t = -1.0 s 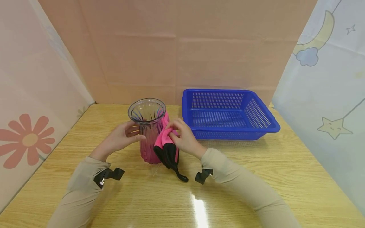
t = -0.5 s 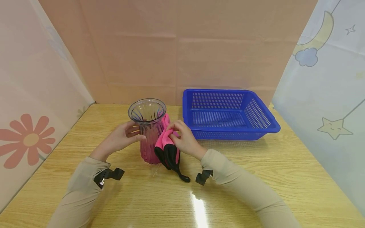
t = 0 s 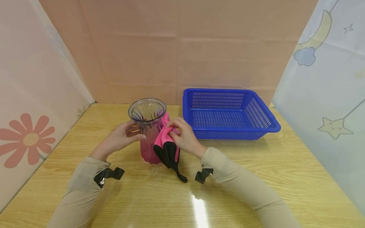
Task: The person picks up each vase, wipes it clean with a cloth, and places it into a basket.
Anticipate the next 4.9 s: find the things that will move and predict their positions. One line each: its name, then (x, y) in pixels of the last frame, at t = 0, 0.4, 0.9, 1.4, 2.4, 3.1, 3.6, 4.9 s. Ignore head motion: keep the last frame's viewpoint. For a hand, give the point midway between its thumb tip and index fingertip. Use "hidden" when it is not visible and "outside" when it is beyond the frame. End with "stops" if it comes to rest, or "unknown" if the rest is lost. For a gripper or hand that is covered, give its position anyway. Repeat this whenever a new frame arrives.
pink cloth with black trim: (167, 143) (165, 138) (165, 134) (167, 129) (165, 138) (167, 142) (168, 144) (165, 140)
right hand: (169, 132) (167, 126) (169, 121) (173, 115) (167, 125) (168, 130) (170, 133) (168, 127)

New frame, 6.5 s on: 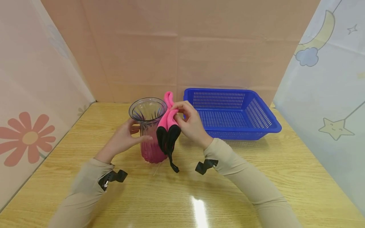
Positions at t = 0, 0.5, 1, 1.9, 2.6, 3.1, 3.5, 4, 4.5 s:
pink cloth with black trim: (168, 127) (169, 127) (167, 130) (166, 139) (167, 144) (168, 145) (167, 143) (165, 136) (168, 128)
right hand: (174, 113) (174, 113) (172, 116) (168, 126) (170, 133) (170, 134) (170, 132) (168, 123) (173, 115)

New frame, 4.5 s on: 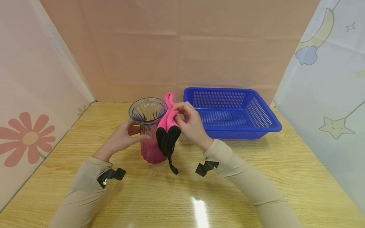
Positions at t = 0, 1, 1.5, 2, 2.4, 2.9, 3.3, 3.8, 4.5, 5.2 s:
pink cloth with black trim: (168, 128) (166, 141) (168, 144) (169, 145) (171, 147) (172, 148) (173, 149) (173, 149) (173, 149) (179, 150)
right hand: (173, 114) (168, 128) (170, 132) (171, 135) (172, 137) (173, 138) (173, 139) (174, 139) (177, 139) (184, 140)

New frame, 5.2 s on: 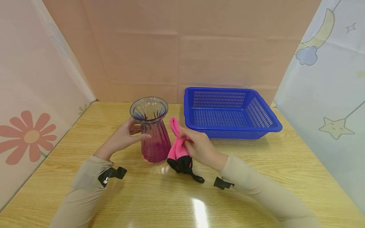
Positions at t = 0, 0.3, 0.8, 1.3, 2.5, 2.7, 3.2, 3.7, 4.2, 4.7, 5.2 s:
pink cloth with black trim: (179, 149) (186, 151) (196, 154) (210, 155) (219, 163) stops
right hand: (184, 139) (190, 140) (201, 147) (216, 147) (218, 156) (213, 158) (204, 165) (201, 165) (203, 162) (211, 150) (226, 138)

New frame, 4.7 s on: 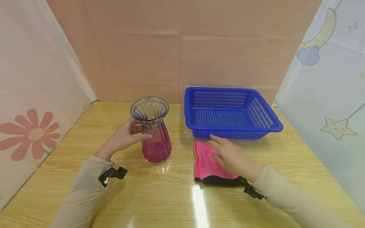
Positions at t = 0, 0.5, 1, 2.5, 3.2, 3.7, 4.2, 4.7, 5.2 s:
left hand: (149, 125) (149, 125) (149, 125) (149, 126) (150, 126) (154, 134) (156, 137) (156, 138) (152, 137)
right hand: (212, 150) (227, 139) (243, 130) (249, 131) stops

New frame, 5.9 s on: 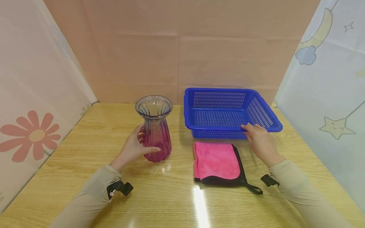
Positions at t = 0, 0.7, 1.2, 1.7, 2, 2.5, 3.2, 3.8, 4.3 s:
pink and blue ribbed glass vase: (156, 129) (156, 126) (155, 123) (156, 117) (156, 113) (156, 108) (163, 99) (167, 94) (169, 89)
left hand: (155, 136) (155, 132) (154, 128) (155, 123) (155, 120) (155, 114) (160, 107) (164, 101) (166, 97)

